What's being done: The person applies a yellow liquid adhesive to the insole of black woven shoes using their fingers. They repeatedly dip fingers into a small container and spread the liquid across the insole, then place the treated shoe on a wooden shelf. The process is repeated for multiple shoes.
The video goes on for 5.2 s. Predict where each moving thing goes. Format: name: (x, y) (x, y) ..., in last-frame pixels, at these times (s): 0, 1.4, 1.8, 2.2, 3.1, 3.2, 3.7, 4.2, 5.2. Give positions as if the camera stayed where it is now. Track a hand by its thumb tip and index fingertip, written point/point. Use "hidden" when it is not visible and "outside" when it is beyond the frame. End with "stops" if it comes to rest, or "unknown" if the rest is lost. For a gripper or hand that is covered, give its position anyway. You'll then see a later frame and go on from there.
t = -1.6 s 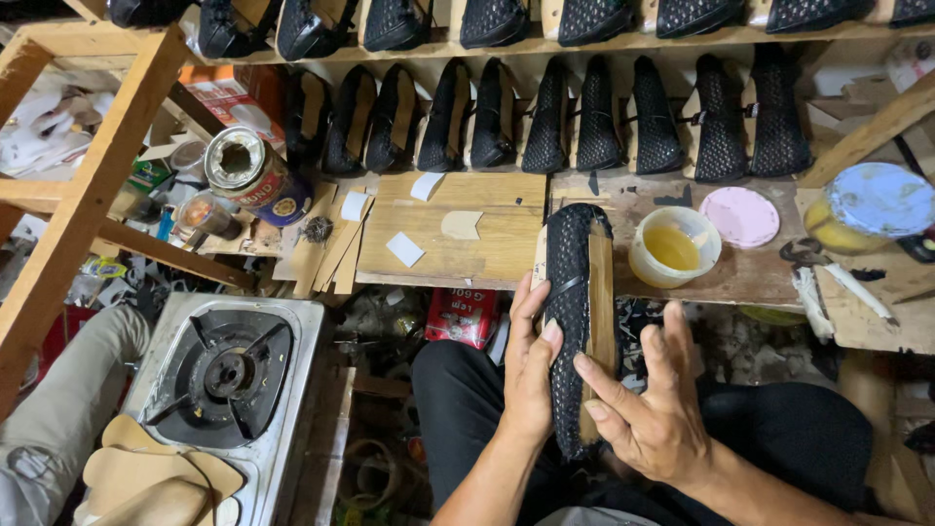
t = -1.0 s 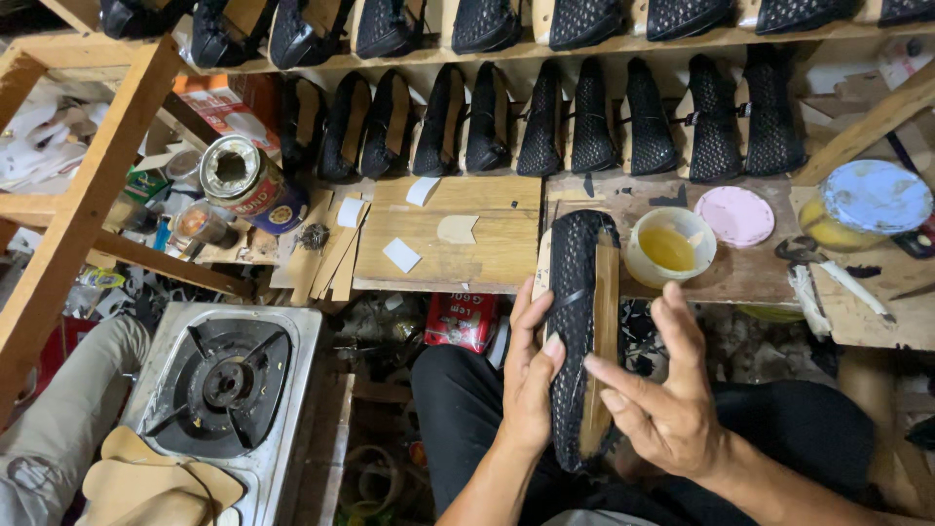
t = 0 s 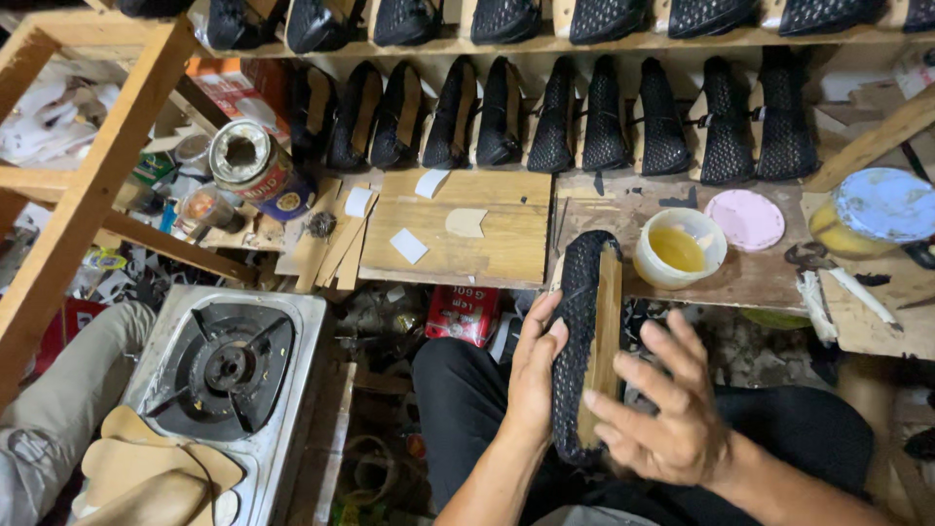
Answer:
black woven shoe on a wooden last: (587, 346) (588, 346) (584, 378) (582, 380) (551, 373) (556, 375) (564, 374) (566, 378) (553, 377)
left hand: (557, 326)/(563, 294) (552, 339)/(562, 294) (541, 365)/(571, 322) (544, 364)/(570, 325) (512, 365)/(540, 324) (518, 366)/(547, 325) (535, 371)/(556, 329) (536, 385)/(555, 335) (500, 371)/(536, 329)
right hand: (594, 428)/(580, 395) (612, 459)/(580, 448) (623, 367)/(615, 297) (617, 369)/(603, 330) (699, 262)/(664, 246) (659, 341)/(624, 307) (600, 367)/(585, 342) (622, 331)/(620, 299) (611, 334)/(612, 290)

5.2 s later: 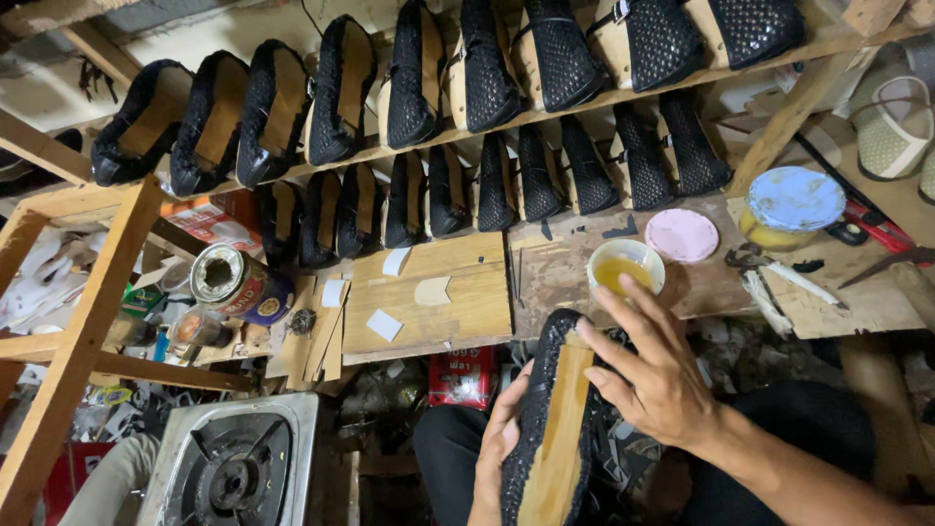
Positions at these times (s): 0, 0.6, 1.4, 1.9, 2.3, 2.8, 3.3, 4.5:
black woven shoe on a wooden last: (554, 424) (527, 424) (555, 405) (557, 395) (542, 409) (554, 407) (544, 375) (572, 377)
left hand: (500, 429)/(528, 378) (485, 425)/(515, 378) (513, 396)/(530, 356) (517, 384)/(525, 350) (501, 401)/(516, 360) (511, 402)/(533, 356) (503, 369)/(514, 332) (446, 389)/(490, 346)
right hand: (596, 369)/(586, 326) (631, 309)/(647, 293) (583, 429)/(558, 405) (566, 484)/(546, 443) (607, 311)/(620, 274) (640, 310)/(620, 315) (589, 468)/(566, 432) (660, 409)/(666, 328)

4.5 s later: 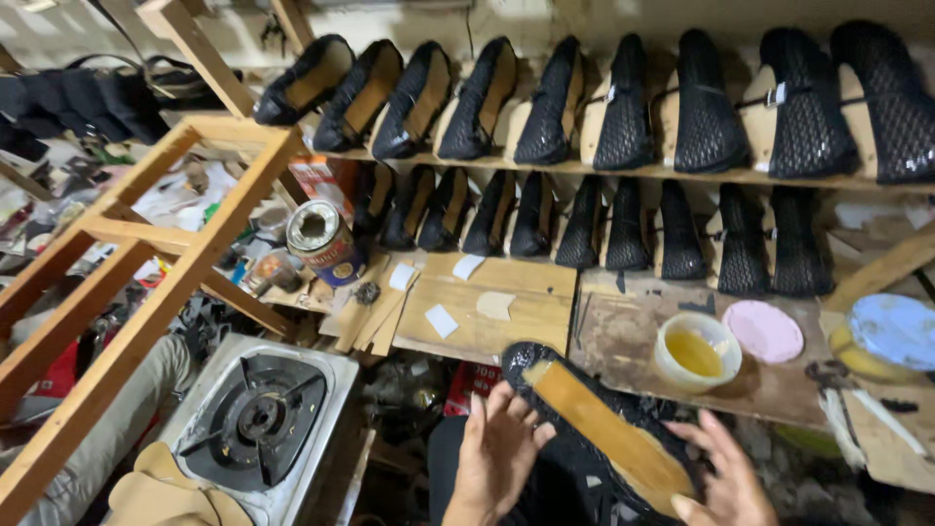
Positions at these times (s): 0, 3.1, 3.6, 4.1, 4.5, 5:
black woven shoe on a wooden last: (602, 430) outside outside outside hidden hidden
black woven shoe on a wooden last: hidden outside (450, 177) (578, 452) (530, 445) (535, 454)
left hand: (474, 397)/(526, 372) outside (413, 198)/(422, 150) (548, 463)/(562, 401) (500, 445)/(513, 396) (496, 420)/(536, 413)

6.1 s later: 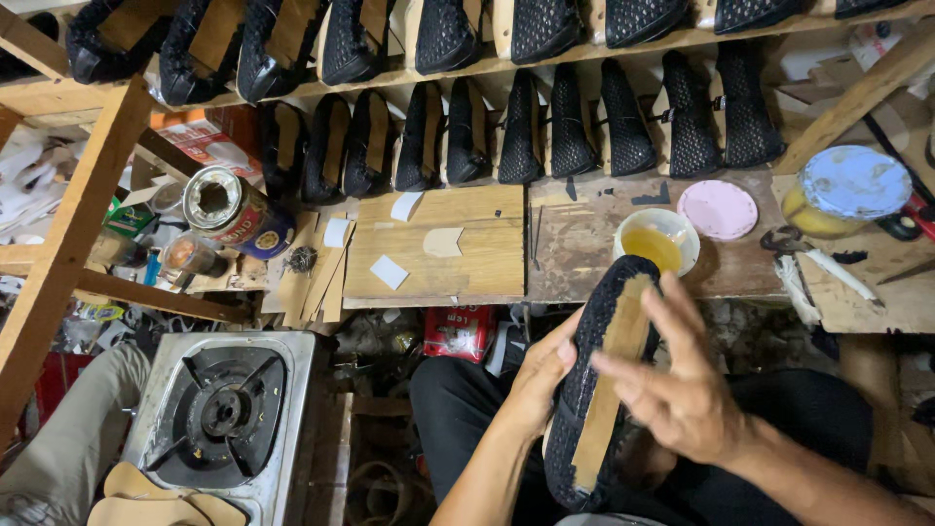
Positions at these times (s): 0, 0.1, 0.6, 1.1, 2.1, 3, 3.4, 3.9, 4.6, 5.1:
black woven shoe on a wooden last: (600, 383) (600, 382) (556, 360) (571, 343) (574, 340) (589, 324) (600, 336) (601, 337) (600, 336) (553, 341)
left hand: (568, 345)/(602, 301) (568, 343)/(599, 302) (518, 314)/(550, 287) (530, 300)/(555, 262) (530, 297)/(565, 271) (556, 280)/(582, 249) (577, 287)/(607, 266) (578, 285)/(610, 275) (578, 286)/(611, 282) (507, 313)/(532, 266)
right hand: (619, 386)/(596, 361) (618, 384)/(596, 357) (622, 281)/(639, 233) (661, 344)/(633, 356) (620, 398)/(609, 369) (607, 444)/(576, 404) (614, 440)/(583, 419) (613, 435)/(581, 414) (616, 448)/(590, 431) (643, 318)/(640, 296)

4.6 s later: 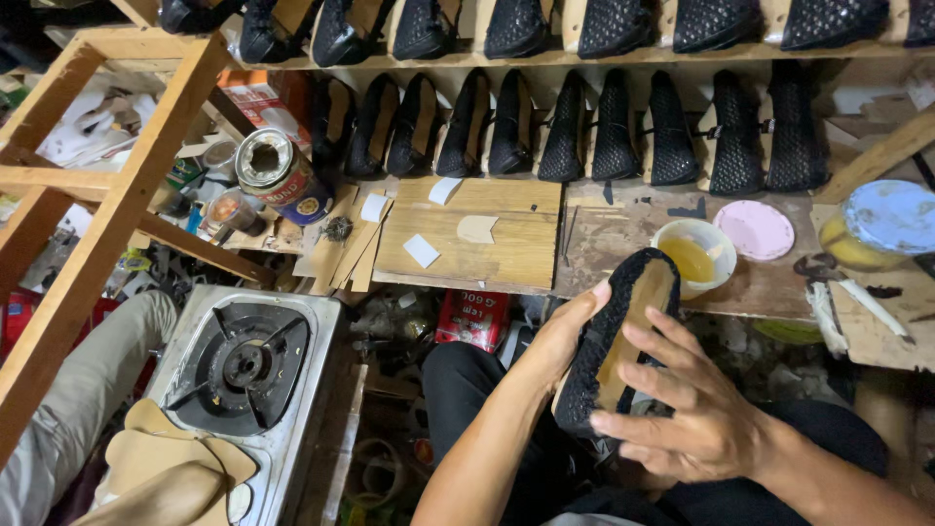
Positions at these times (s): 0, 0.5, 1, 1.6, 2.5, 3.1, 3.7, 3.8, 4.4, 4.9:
black woven shoe on a wooden last: (615, 342) (569, 339) (566, 358) (604, 379) (562, 364) (578, 376) (596, 383) (596, 386) (593, 384) (576, 370)
left hand: (600, 289)/(632, 290) (529, 305)/(558, 264) (528, 307)/(568, 277) (580, 327)/(615, 293) (519, 320)/(543, 284) (546, 334)/(577, 289) (572, 347)/(598, 292) (577, 356)/(601, 297) (575, 351)/(597, 292) (544, 330)/(561, 282)
right hand: (622, 448)/(599, 427) (662, 328)/(662, 306) (678, 262)/(695, 263) (619, 377)/(604, 322) (643, 291)/(657, 266) (668, 302)/(638, 308) (609, 384)/(592, 362) (619, 362)/(605, 334) (615, 371)/(600, 345) (662, 291)/(663, 274)

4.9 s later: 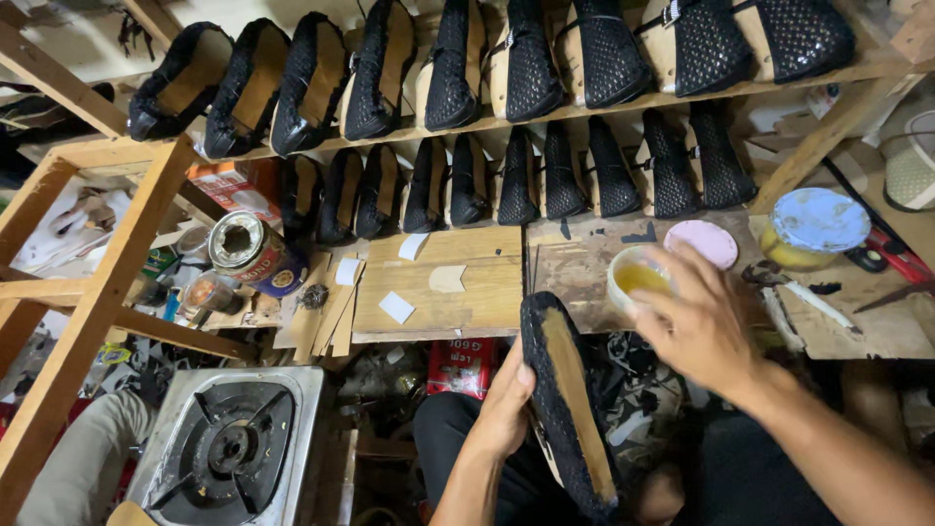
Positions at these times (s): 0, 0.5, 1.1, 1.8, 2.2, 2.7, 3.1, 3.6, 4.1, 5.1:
black woven shoe on a wooden last: (567, 405) (585, 408) (579, 398) (536, 397) (546, 410) (560, 370) (585, 356) (582, 365) stops
left hand: (527, 369)/(540, 319) (571, 424)/(547, 341) (590, 433)/(559, 343) (451, 375)/(491, 338) (496, 403)/(544, 363) (524, 366)/(536, 324) (551, 351)/(555, 309) (549, 351)/(557, 321) (550, 354)/(570, 328) (555, 371)/(551, 315)
right hand: (635, 315)/(634, 298) (624, 310)/(629, 318) (593, 403)/(565, 365) (674, 369)/(636, 323) (617, 298)/(631, 275) (665, 305)/(656, 336) (596, 454)/(570, 400) (598, 449)/(573, 422) (590, 463)/(565, 435) (595, 455)/(574, 424)

